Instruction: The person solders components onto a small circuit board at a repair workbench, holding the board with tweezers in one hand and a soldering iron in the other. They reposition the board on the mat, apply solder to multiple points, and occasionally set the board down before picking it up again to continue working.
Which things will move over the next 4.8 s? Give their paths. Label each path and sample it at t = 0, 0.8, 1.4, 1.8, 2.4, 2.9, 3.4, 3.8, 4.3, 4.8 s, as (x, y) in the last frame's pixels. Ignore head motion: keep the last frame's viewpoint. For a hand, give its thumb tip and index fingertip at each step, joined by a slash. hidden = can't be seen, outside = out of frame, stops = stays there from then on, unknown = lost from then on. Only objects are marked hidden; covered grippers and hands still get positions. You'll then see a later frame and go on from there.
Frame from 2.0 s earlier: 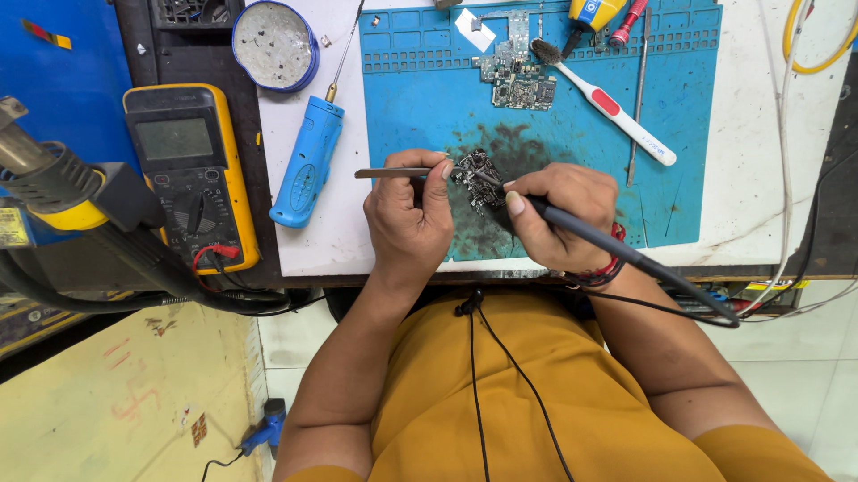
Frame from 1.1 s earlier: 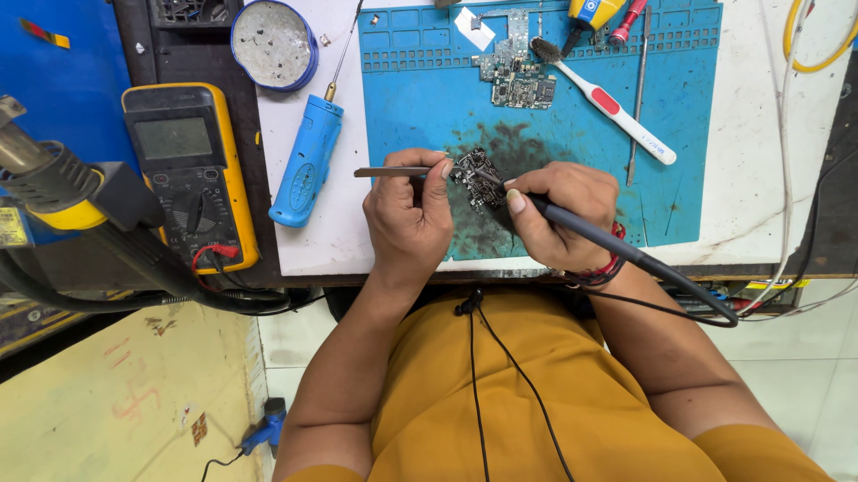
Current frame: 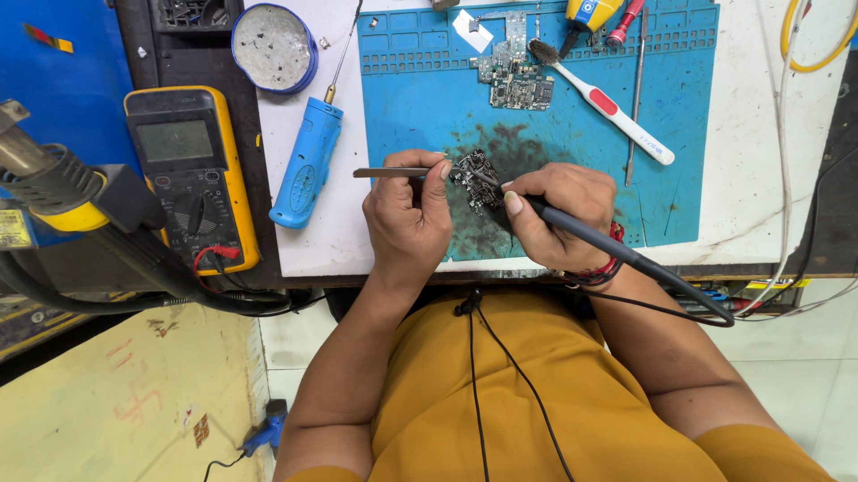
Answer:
metal tweezers: (398, 173) (399, 173) (398, 173) (398, 173) (397, 173) (398, 173) (398, 172) (390, 175) (398, 232) (377, 184)
dark gray corded soldering iron: (578, 228) (578, 229) (578, 229) (578, 229) (578, 229) (578, 229) (581, 227) (529, 211) (506, 207) (582, 223)
left hand: (445, 161)/(433, 160) (445, 162)/(435, 161) (445, 162)/(435, 161) (444, 161)/(435, 160) (445, 162)/(434, 162) (444, 162)/(433, 160) (445, 162)/(432, 160) (435, 163)/(425, 159) (432, 201)/(420, 183) (434, 171)/(421, 166)
right hand: (512, 192)/(516, 192) (513, 193)/(517, 193) (512, 192)/(518, 194) (513, 191)/(518, 193) (513, 191)/(517, 192) (513, 192)/(517, 193) (516, 190)/(520, 189) (482, 194)/(501, 146) (480, 199)/(484, 147) (516, 191)/(520, 183)

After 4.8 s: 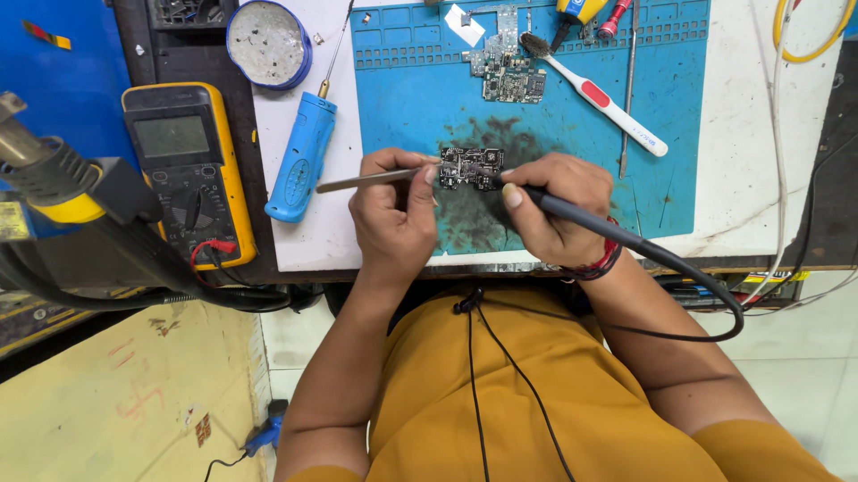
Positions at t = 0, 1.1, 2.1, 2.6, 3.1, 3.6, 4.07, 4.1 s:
metal tweezers: (373, 179) (390, 179) stops
dark gray corded soldering iron: (576, 216) (562, 220) stops
right hand: (510, 185)/(515, 177) (498, 192)/(503, 186) stops

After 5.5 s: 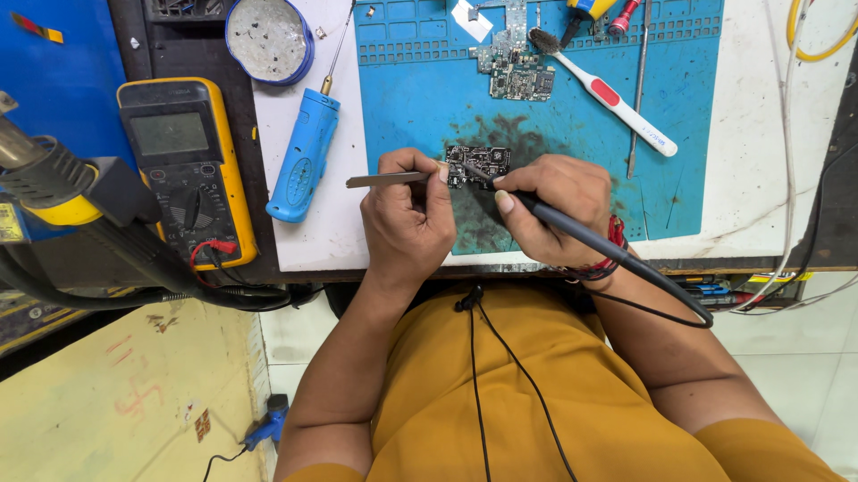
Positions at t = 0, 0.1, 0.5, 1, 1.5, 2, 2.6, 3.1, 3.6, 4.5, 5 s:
dark gray corded soldering iron: (566, 224) (564, 226) (564, 219) (544, 222) (579, 205) (575, 211) stops
right hand: (503, 192)/(506, 186) (503, 192)/(506, 186) (507, 177)/(510, 158) (491, 185)/(497, 152) (504, 183)/(516, 168) (499, 186)/(509, 179) stops

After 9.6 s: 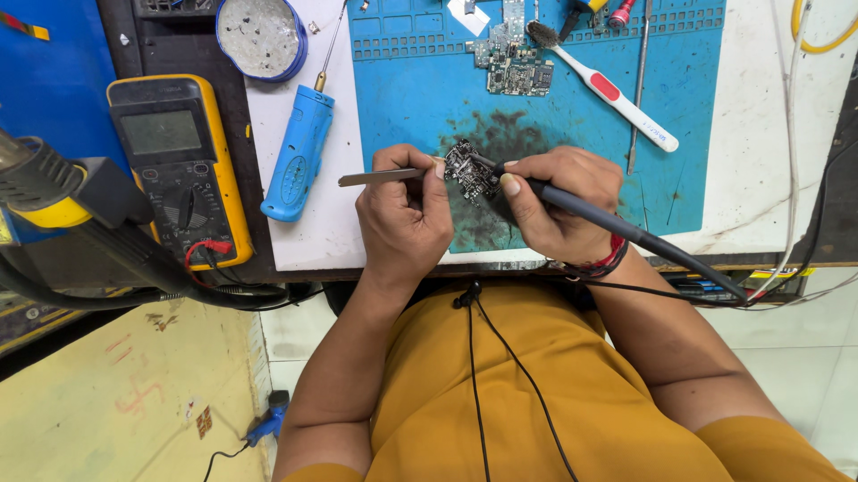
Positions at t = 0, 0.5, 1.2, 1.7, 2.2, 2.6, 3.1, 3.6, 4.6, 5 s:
small black circuit board: (469, 171) (469, 171) (470, 172) (466, 171) (469, 166) (459, 150) (464, 152) stops
metal tweezers: (385, 175) (384, 175) (385, 176) (383, 178) (384, 177) (390, 175) (383, 178) (407, 184) stops
dark gray corded soldering iron: (575, 205) (573, 206) (573, 207) (504, 194) (507, 195) (499, 194) (548, 195) (601, 214) (591, 217) (591, 215)
left hand: (438, 162)/(425, 161) (438, 163)/(426, 161) (437, 163)/(424, 162) (434, 165)/(421, 160) (438, 161)/(421, 158) (441, 162)/(427, 159) (439, 164)/(423, 159) (458, 169)/(447, 165) stops
right hand: (504, 175)/(514, 171) (503, 176)/(512, 169) (503, 178)/(512, 172) (473, 202)/(477, 147) (495, 182)/(484, 145) (481, 187)/(471, 144) (504, 187)/(530, 118) (543, 180)/(547, 179) (532, 184)/(541, 188) (532, 181)/(540, 187)

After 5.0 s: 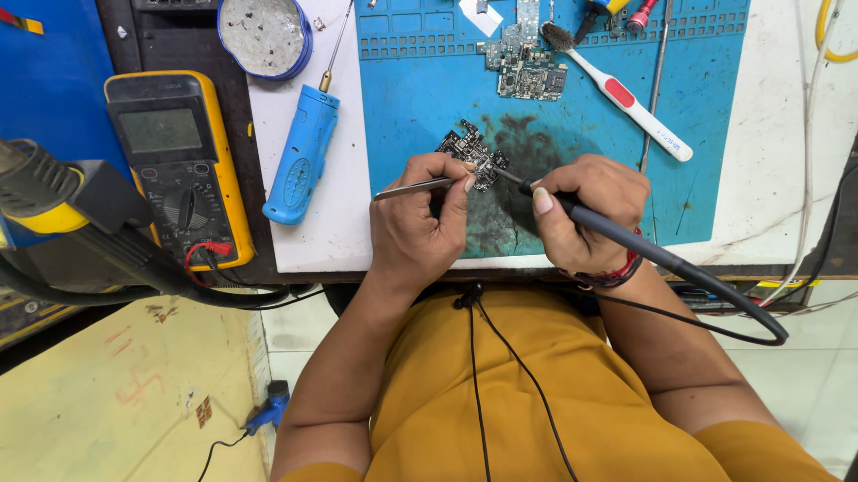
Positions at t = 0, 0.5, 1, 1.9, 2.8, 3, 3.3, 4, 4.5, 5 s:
metal tweezers: (417, 186) (417, 185) (415, 185) (416, 186) (416, 186) (415, 185) (415, 185) (416, 183) (417, 182) (343, 187)
dark gray corded soldering iron: (599, 224) (597, 225) (597, 226) (594, 229) (597, 232) (594, 232) (594, 231) (591, 232) (596, 230) (505, 199)
left hand: (466, 176)/(457, 170) (466, 174)/(457, 170) (465, 172)/(454, 170) (463, 173)/(454, 169) (464, 174)/(454, 171) (464, 173)/(454, 170) (463, 174)/(454, 170) (464, 173)/(454, 168) (465, 173)/(455, 168) (398, 157)/(383, 138)
right hand: (541, 187)/(549, 192) (539, 186)/(548, 190) (537, 189)/(545, 192) (533, 192)/(544, 196) (534, 195)/(543, 200) (534, 195)/(544, 200) (534, 197)/(542, 200) (533, 196)/(541, 198) (539, 192)/(544, 192) (483, 188)/(482, 133)

